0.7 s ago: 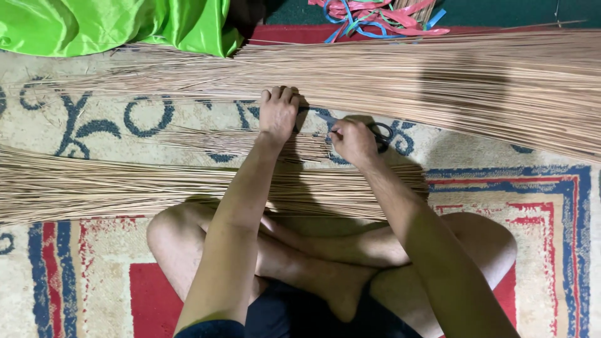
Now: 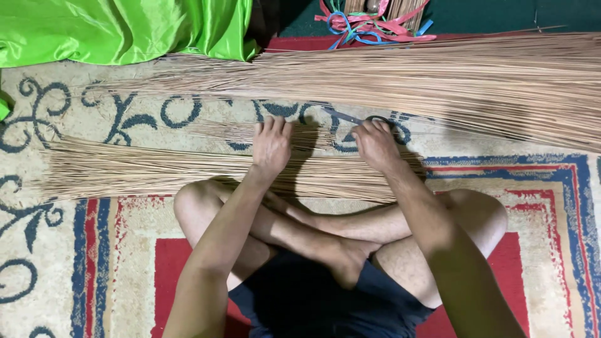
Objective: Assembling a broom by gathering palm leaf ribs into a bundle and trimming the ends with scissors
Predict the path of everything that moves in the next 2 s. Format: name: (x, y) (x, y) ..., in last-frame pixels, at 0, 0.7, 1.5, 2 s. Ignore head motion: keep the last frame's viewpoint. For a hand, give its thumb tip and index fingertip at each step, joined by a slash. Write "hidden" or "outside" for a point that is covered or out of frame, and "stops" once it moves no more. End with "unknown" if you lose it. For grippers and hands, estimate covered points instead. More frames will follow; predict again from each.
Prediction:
single thin palm leaf rib: hidden (342, 155) (340, 157) (300, 146)
left hand: (286, 136)/(287, 132) (330, 159)/(331, 157) (335, 167)/(337, 165) (304, 149)/(303, 149)
right hand: (354, 138)/(353, 133) (350, 159)/(349, 156) (343, 166)/(342, 163) (420, 160)/(416, 155)

